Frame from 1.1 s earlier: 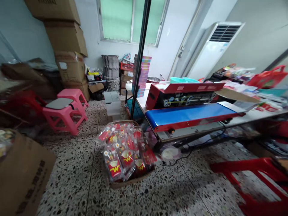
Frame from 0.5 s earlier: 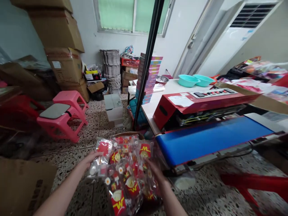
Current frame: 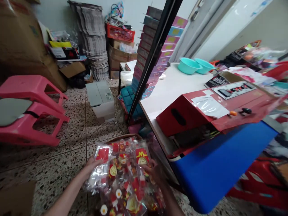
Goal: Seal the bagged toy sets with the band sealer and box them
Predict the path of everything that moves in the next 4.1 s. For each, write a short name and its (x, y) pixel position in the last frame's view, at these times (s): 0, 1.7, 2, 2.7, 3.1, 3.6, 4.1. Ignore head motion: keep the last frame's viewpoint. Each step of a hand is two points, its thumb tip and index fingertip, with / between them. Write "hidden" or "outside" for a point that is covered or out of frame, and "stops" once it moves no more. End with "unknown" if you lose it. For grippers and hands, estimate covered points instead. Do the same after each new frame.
clear bagged toy set with red card: (101, 163) (106, 159) stops
bagged toy set with yellow logo: (142, 159) (138, 150) stops
left hand: (104, 159)/(103, 156) (118, 160)/(111, 149) (142, 161)/(139, 148) (135, 157)/(131, 145) (118, 193)/(111, 173) (120, 215)/(123, 195) (130, 211)/(129, 192)
right hand: (143, 164)/(148, 165) (147, 181)/(157, 169) (142, 192)/(152, 177) unknown

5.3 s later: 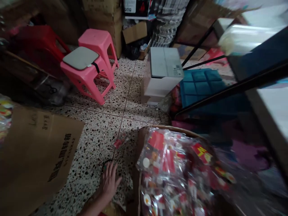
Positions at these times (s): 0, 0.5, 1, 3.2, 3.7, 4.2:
clear bagged toy food set: (121, 142) (122, 139) (114, 150) hidden hidden hidden
left hand: (119, 178)/(117, 166) (122, 143)/(119, 139) (111, 148)/(108, 146) (230, 193)/(225, 174) (173, 170)/(156, 149) (179, 173)/(162, 151)

